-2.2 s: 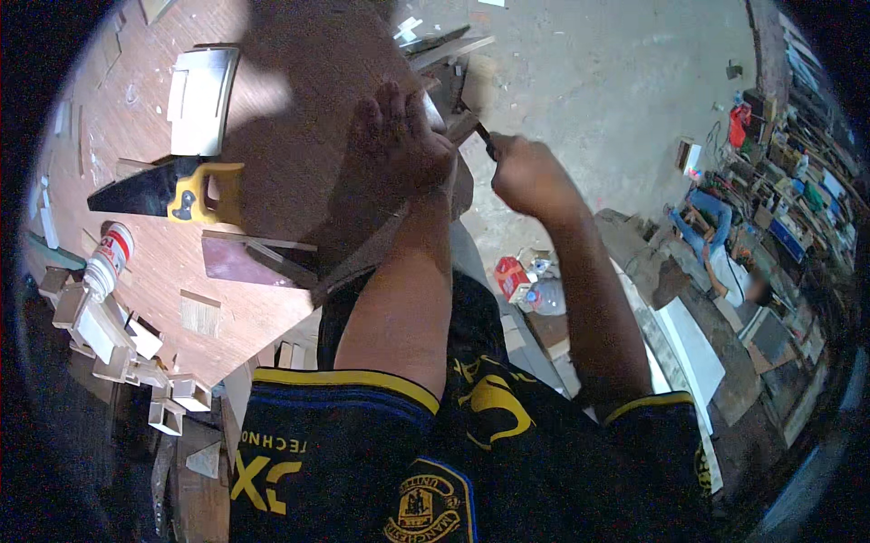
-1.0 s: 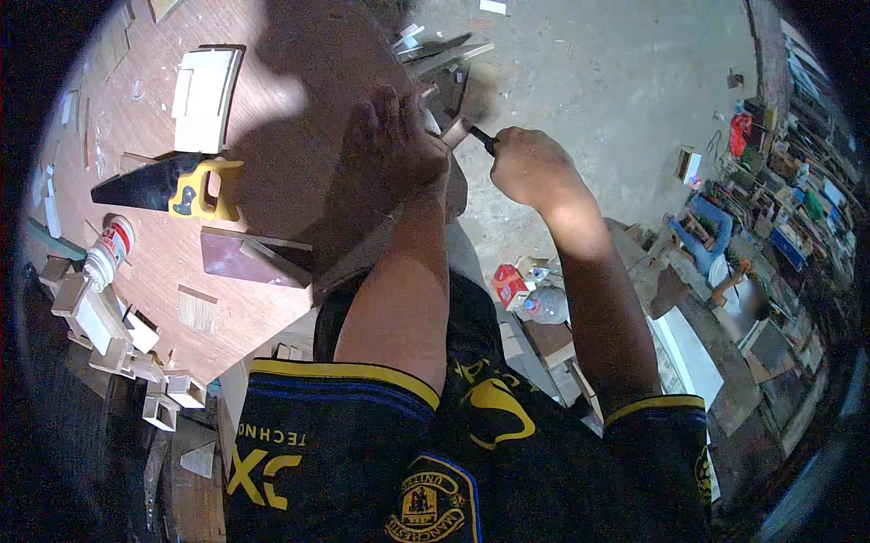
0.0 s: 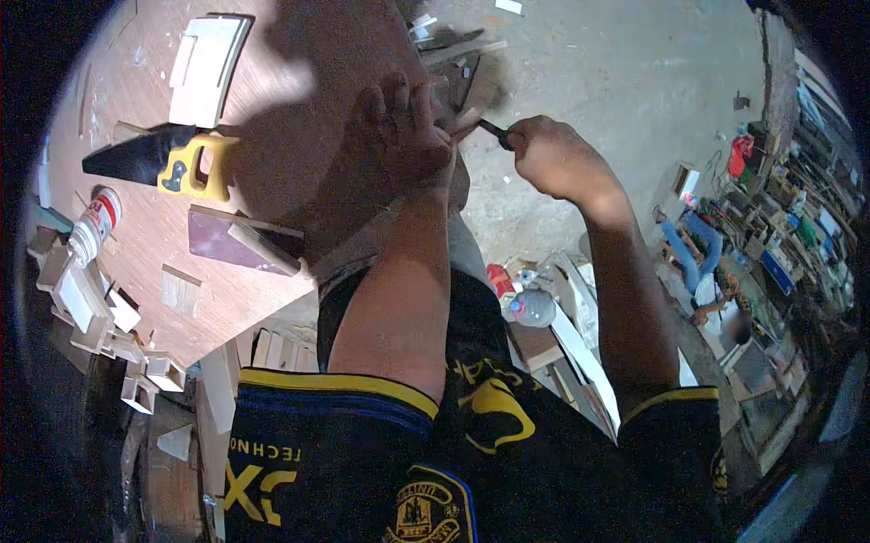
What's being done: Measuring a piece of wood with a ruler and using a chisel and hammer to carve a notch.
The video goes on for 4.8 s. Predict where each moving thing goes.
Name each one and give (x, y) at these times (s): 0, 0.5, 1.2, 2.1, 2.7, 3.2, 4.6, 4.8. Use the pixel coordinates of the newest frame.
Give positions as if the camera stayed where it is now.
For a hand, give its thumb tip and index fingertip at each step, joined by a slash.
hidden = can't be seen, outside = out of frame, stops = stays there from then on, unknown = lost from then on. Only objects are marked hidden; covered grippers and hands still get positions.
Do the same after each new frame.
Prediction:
metal file with black handle: (485, 126) (490, 118) (495, 124) (499, 120) (530, 227) (351, 421) (499, 426) (511, 429)
long narrow wooden block: (461, 126) (471, 124) (473, 127) (471, 128) (447, 173) (420, 423) (446, 336) (443, 343)
left hand: (483, 127)/(427, 91) (486, 117)/(432, 80) (433, 108)/(428, 76) (436, 118)/(442, 88) (412, 124)/(458, 136) (156, 506)/(284, 361) (461, 383)/(422, 304) (452, 399)/(427, 313)
right hand: (511, 152)/(506, 147) (519, 139)/(512, 139) (508, 147)/(505, 150) (504, 158)/(507, 158) (552, 284)/(555, 249) (542, 375)/(532, 379) (582, 399)/(598, 408) (575, 406)/(589, 405)

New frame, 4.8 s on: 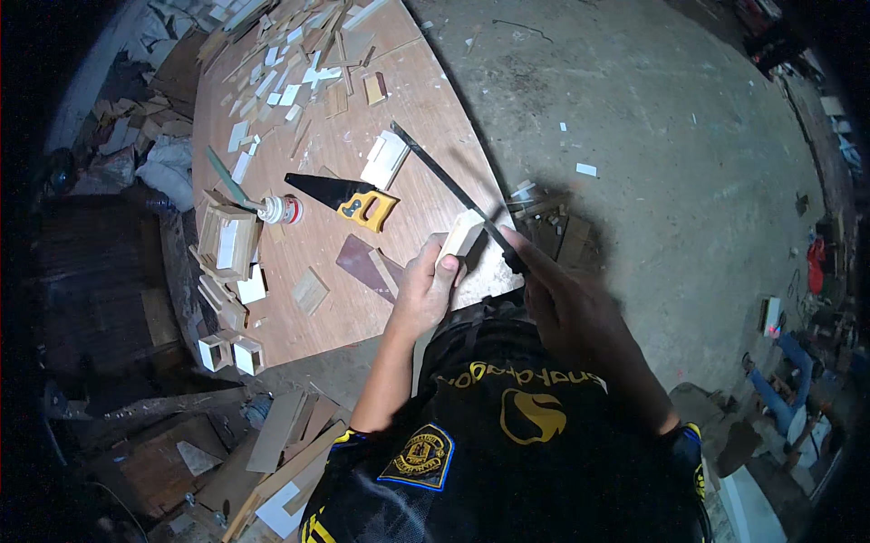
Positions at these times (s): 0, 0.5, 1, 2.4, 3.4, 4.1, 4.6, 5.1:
metal file with black handle: (457, 191) (459, 196) (432, 196) (328, 217) (269, 199) (281, 238) (262, 210) (249, 205)
long narrow wooden block: (459, 240) (456, 250) (436, 259) (309, 290) (245, 227) (236, 218) (255, 220) (261, 227)
left hand: (454, 255)/(460, 246) (434, 257)/(469, 259) (415, 264)/(455, 264) (197, 279)/(225, 244) (184, 216)/(192, 177) (182, 196)/(185, 163) (195, 201)/(200, 162) (196, 202)/(200, 162)
right hand: (535, 286)/(514, 230) (514, 307)/(508, 239) (481, 337)/(483, 255) (441, 339)/(409, 319) (385, 299)/(344, 269) (381, 334)/(324, 287) (378, 323)/(323, 280) (370, 322)/(311, 276)

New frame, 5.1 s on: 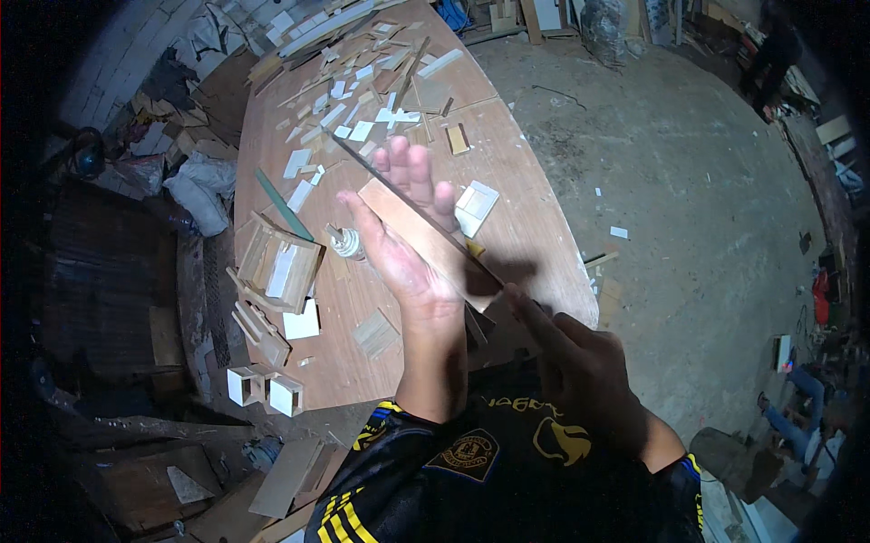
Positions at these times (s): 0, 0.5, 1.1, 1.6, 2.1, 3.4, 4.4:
metal file with black handle: (424, 216) (439, 220) (425, 219) (434, 221) (448, 228) (444, 234) (450, 220)
long narrow wooden block: (428, 243) (414, 228) (420, 235) (418, 230) (422, 231) (411, 231) (430, 230)
left hand: (333, 198)/(367, 150) (331, 193)/(363, 144) (342, 188)/(373, 144) (343, 191)/(375, 149) (350, 185)/(382, 137) (340, 192)/(373, 145) (356, 185)/(392, 138)

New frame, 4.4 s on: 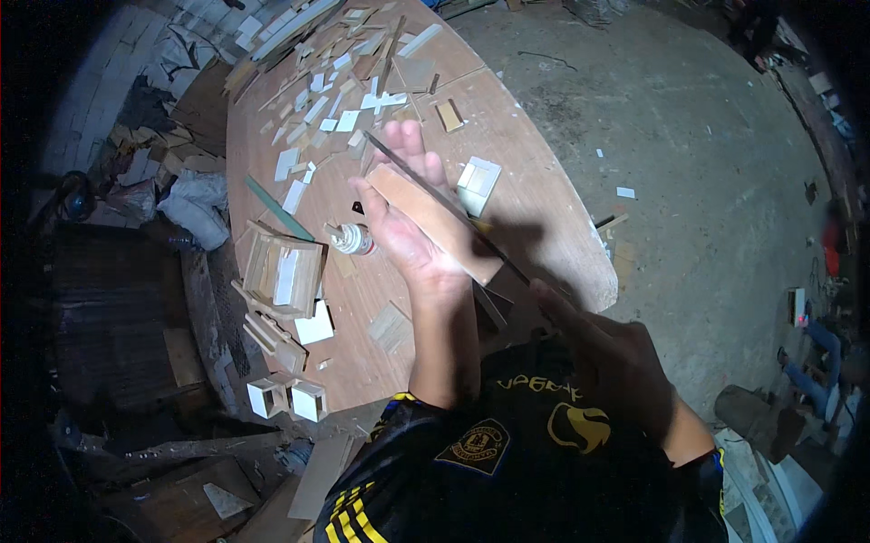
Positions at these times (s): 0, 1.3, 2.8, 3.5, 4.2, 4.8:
metal file with black handle: (454, 210) (454, 218) (606, 187) (642, 227) (613, 265) (613, 260)
long narrow wooden block: (434, 223) (432, 237) (551, 217) (616, 253) (600, 264) (605, 259)
left hand: (346, 186)/(377, 130) (347, 199)/(368, 152) (488, 209)/(513, 209) (608, 263)/(602, 262) (594, 263)/(588, 253) (590, 249)/(581, 235)
right hand: (567, 342)/(537, 284) (565, 343)/(544, 298) (631, 298)/(637, 254) (642, 266)/(642, 246) (611, 273)/(613, 267) (612, 269)/(619, 265)

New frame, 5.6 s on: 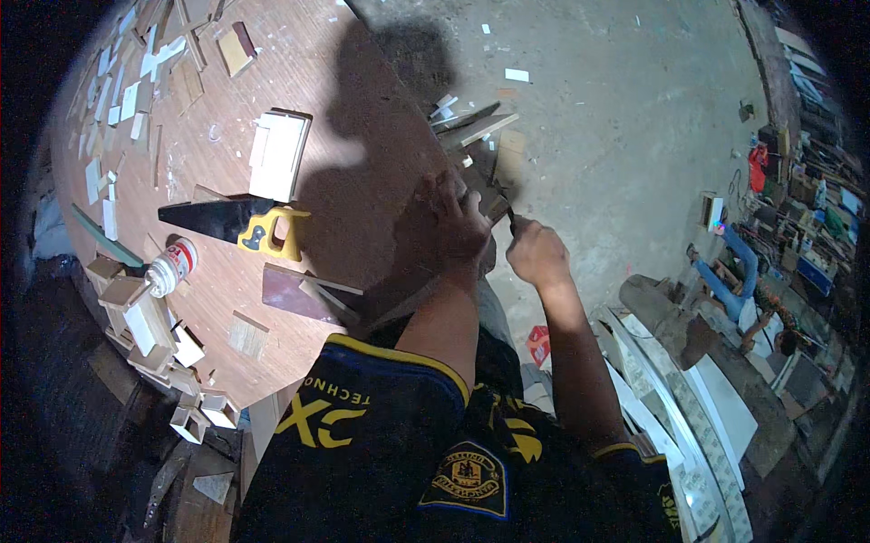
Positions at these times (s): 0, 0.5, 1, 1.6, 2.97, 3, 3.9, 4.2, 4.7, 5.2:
left hand: (478, 200)/(467, 188) (477, 200)/(453, 176) (477, 205)/(467, 193) (478, 200)/(470, 189) (486, 204)/(472, 199) (482, 203)/(468, 198) (489, 207)/(471, 197) stops
right hand: (517, 233)/(523, 236) (523, 229)/(521, 227) (520, 236)/(520, 231) (501, 237)/(507, 226) (519, 240)/(515, 232) (518, 238)/(514, 232) (516, 226)/(521, 232) (521, 230)/(522, 235) (514, 223)/(519, 231) (522, 236)/(523, 237)

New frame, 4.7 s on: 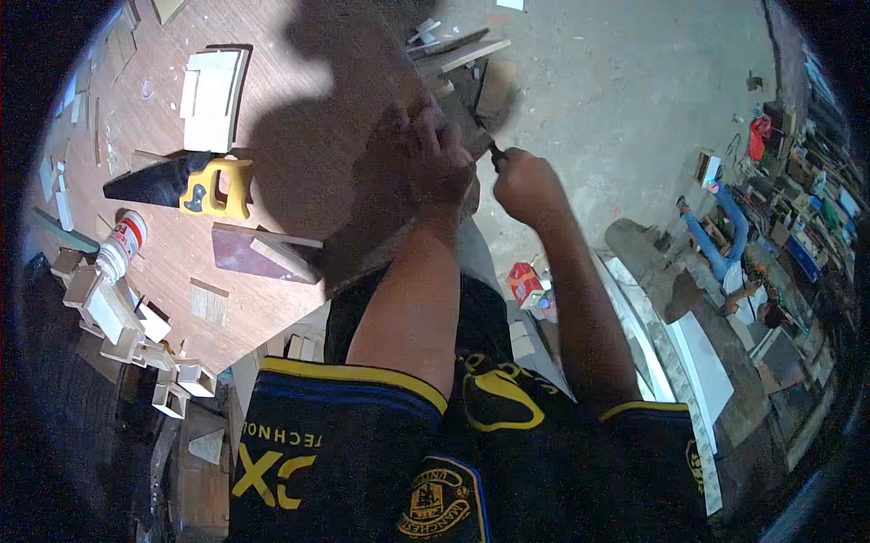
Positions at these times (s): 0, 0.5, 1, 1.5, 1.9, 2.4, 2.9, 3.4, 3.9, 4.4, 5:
metal file with black handle: (489, 141) (492, 146) (493, 147) (492, 145) (489, 128) (498, 145) (494, 140) (472, 120) (496, 110) (483, 126) (490, 131)
long narrow wooden block: (477, 147) (475, 144) (477, 145) (477, 146) (482, 143) (485, 148) (482, 148) (471, 134) (476, 135) (466, 131) (479, 138)
left hand: (459, 132)/(450, 127) (463, 147)/(454, 131) (458, 143)/(453, 132) (464, 135)/(455, 128) (465, 145)/(457, 134) (472, 134)/(459, 128) (470, 142)/(462, 127) (449, 121)/(432, 107) (447, 117)/(424, 98) (448, 127)/(428, 104) (452, 126)/(441, 116)
right hand: (499, 159)/(505, 167) (508, 174)/(509, 174) (510, 176)/(510, 176) (511, 173)/(511, 175) (501, 162)/(504, 166) (504, 168)/(506, 171) (504, 166)/(504, 170) (504, 145)/(509, 145) (505, 132)/(506, 133) (508, 149)/(509, 151) (517, 160)/(517, 159)

